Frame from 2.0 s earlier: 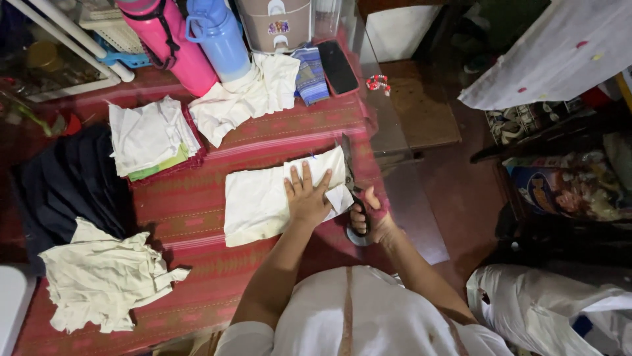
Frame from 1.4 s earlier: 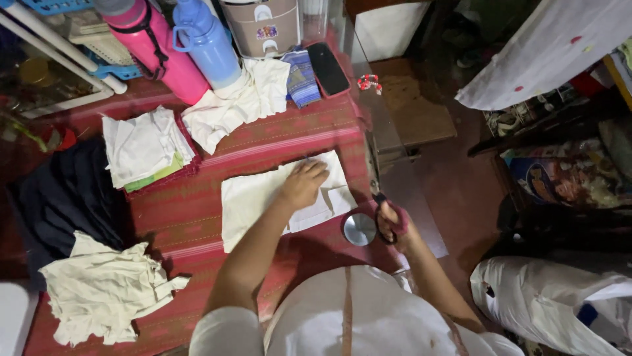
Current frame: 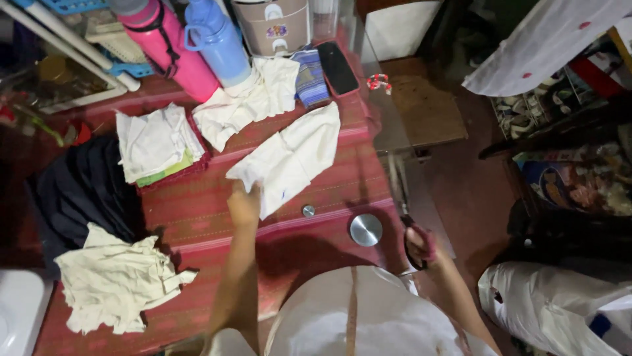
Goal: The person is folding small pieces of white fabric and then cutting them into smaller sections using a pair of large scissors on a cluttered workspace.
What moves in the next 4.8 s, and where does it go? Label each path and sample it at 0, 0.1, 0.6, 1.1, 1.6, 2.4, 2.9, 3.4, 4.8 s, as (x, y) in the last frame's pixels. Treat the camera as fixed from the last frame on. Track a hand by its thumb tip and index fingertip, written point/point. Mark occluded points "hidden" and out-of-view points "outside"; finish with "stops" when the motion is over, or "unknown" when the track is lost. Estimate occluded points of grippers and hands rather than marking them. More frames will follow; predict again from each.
large scissors with pink and black handles: (406, 216) (394, 214) (347, 207) (347, 229) (350, 239) (366, 205) (345, 239) (324, 230) (310, 221)
folded white fabric piece with blue mark: (288, 160) (289, 167) (276, 179) stops
left hand: (257, 181)/(247, 187) (257, 194)/(244, 197) (283, 196)/(277, 176) (282, 200)/(278, 186) (281, 193)/(277, 179) (281, 182)/(272, 166) (298, 210)/(292, 204) (290, 205)/(287, 202) (283, 206)/(276, 193)
right hand: (406, 238)/(409, 232) (396, 250)/(392, 226) (346, 221)/(351, 226) (350, 243)/(354, 247) (355, 252)/(357, 257) (367, 217)/(373, 230) (354, 257)/(358, 264) (331, 244)/(355, 269) (310, 249)/(321, 260)

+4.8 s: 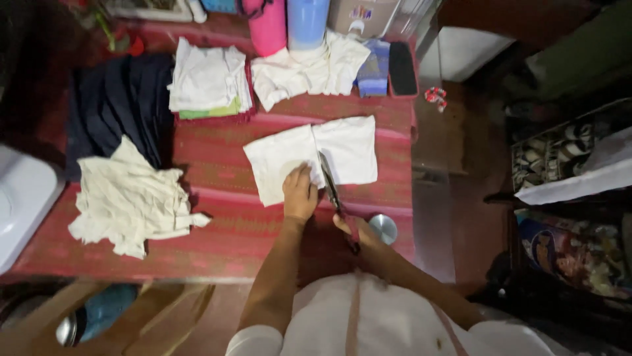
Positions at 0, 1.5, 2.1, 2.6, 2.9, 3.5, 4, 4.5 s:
large scissors with pink and black handles: (338, 205) (329, 183) (331, 181) (325, 165) (329, 168) (418, 210) (385, 239) (383, 236)
folded white fabric piece with blue mark: (311, 158) (310, 155) (311, 158) (310, 158) (283, 162) (278, 177) (266, 176) (266, 176)
left hand: (313, 183)/(311, 168) (303, 135)/(302, 123) (304, 137)/(305, 134) (302, 138)/(303, 134) (297, 138)/(294, 121) (288, 155)/(284, 137) (358, 168)/(359, 145) (362, 171)/(365, 151)
right hand: (331, 231)/(337, 245) (315, 197)/(326, 207) (317, 195)/(329, 200) (311, 180)/(326, 185) (322, 183)/(332, 183) (407, 223)/(415, 233) (389, 255)/(380, 267) (392, 247)/(385, 275)

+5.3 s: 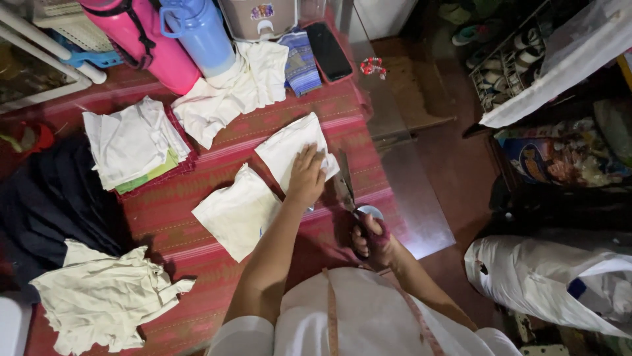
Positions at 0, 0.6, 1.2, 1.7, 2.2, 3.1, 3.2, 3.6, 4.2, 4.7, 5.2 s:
large scissors with pink and black handles: (354, 211) (356, 205) (361, 222) (358, 220) (359, 219) (365, 207) (366, 208) (365, 207) (359, 192) (357, 188) (355, 176)
folded white fabric square: (296, 155) (298, 156) (305, 165) (303, 163) (299, 158) stops
left hand: (325, 169)/(325, 153) (327, 154)/(317, 137) (312, 130)/(308, 120) (305, 123)/(304, 122) (319, 139)/(320, 132) (325, 148)/(313, 126) (324, 147)/(313, 127) stops
right hand: (367, 211)/(355, 233) (374, 208)/(361, 229) (378, 227)/(370, 248) (375, 231)/(366, 248) (380, 225)/(370, 245) (389, 209)/(378, 231) (390, 209)/(382, 231) (383, 211)/(382, 230) (380, 192)/(373, 213) (375, 189)/(370, 210) (370, 174)/(372, 195)

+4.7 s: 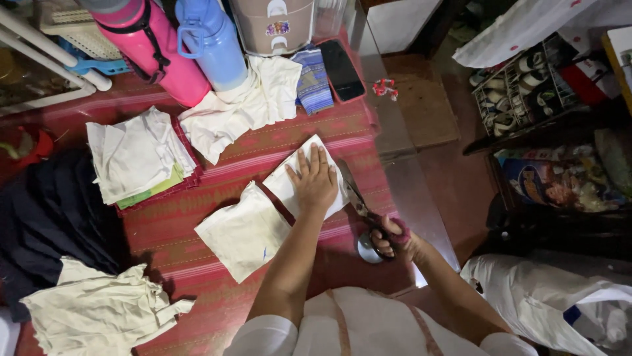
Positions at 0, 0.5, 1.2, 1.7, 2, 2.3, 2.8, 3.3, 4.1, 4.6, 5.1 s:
large scissors with pink and black handles: (364, 212) (363, 199) (354, 184) (357, 181) (351, 173) (349, 172) (395, 176) (395, 177) (399, 178) (394, 182) (394, 182)
folded white fabric piece with blue mark: (243, 231) (243, 231) (243, 231) (243, 231) (243, 231) (243, 231) (255, 233) (311, 241) (317, 186) (321, 194) (318, 202)
left hand: (332, 168)/(321, 149) (332, 167)/(320, 147) (336, 165)/(319, 144) (341, 168)/(319, 146) (340, 169)/(319, 147) (339, 171)/(320, 147) (241, 219)/(227, 196) (308, 241)/(305, 227) (292, 172)/(285, 150) (295, 189)/(284, 181) (289, 200)/(273, 195)
right hand: (384, 214)/(377, 235) (379, 199)/(381, 220) (376, 178)/(367, 204) (369, 173)/(368, 198) (364, 159)/(358, 188) (354, 162)/(362, 183) (394, 196)/(412, 197) (400, 209)/(413, 193) (408, 212)/(411, 195) (334, 211)/(332, 201) (438, 165)/(461, 144)

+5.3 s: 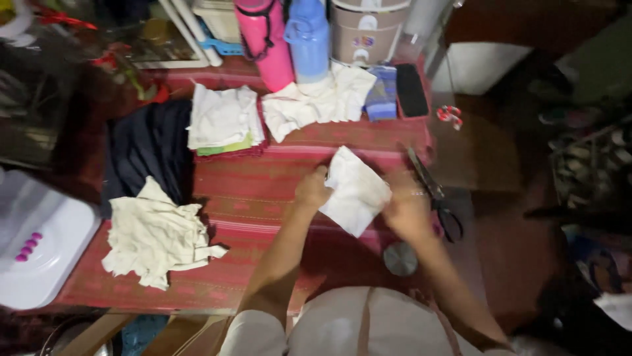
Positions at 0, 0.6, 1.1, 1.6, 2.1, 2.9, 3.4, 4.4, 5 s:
folded white fabric piece with blue mark: (354, 191) (349, 193) (355, 203) (355, 203) (355, 203) (357, 208) (357, 212) stops
stack of white, green and red fabric squares: (227, 119) (225, 116) (246, 167) (271, 195) stops
left hand: (332, 187)/(326, 173) (235, 124)/(225, 146) (260, 191)/(251, 191) (285, 230)/(280, 228) (307, 225)/(286, 194) (289, 209)/(281, 192) (273, 193)/(268, 190) (312, 209)/(282, 190) (296, 208)/(283, 189)
right hand: (383, 196)/(384, 178) (336, 211)/(341, 185) (361, 209)/(367, 186) (398, 196)/(396, 195) (424, 200)/(433, 192) (375, 208)/(392, 193) (371, 204)/(369, 206) (374, 210)/(371, 209) (375, 209)/(372, 209)

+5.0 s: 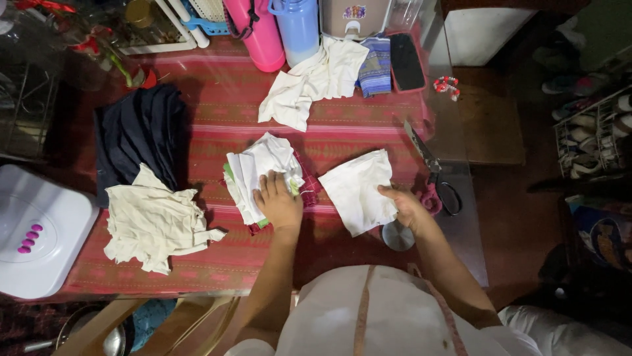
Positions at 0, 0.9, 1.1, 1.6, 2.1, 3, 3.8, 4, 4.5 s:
folded white fabric piece with blue mark: (358, 191) (243, 189) (248, 191) hidden hidden hidden hidden hidden hidden
stack of white, green and red fabric squares: (267, 178) (161, 220) (164, 221) (266, 182) (265, 182) (221, 120) (274, 218) (278, 218) (259, 201)
crumpled white cloth scrap: (312, 79) (312, 79) (312, 79) (312, 79) (312, 79) (312, 79) (270, 131) (205, 88) (216, 76)
left hand: (294, 190)/(279, 172) (130, 242)/(149, 227) (142, 244)/(155, 231) (298, 193)/(284, 177) (265, 194)/(221, 186) (213, 123)/(197, 124) (259, 229)/(245, 226) (262, 230)/(248, 228) (248, 221)/(233, 209)
right hand: (374, 188)/(372, 188) (271, 178)/(272, 162) (278, 184)/(282, 167) (299, 186)/(298, 160) (291, 205)/(283, 179) (318, 169)/(318, 143) (270, 111)/(259, 102) (205, 71)/(187, 61) (188, 90)/(178, 80)

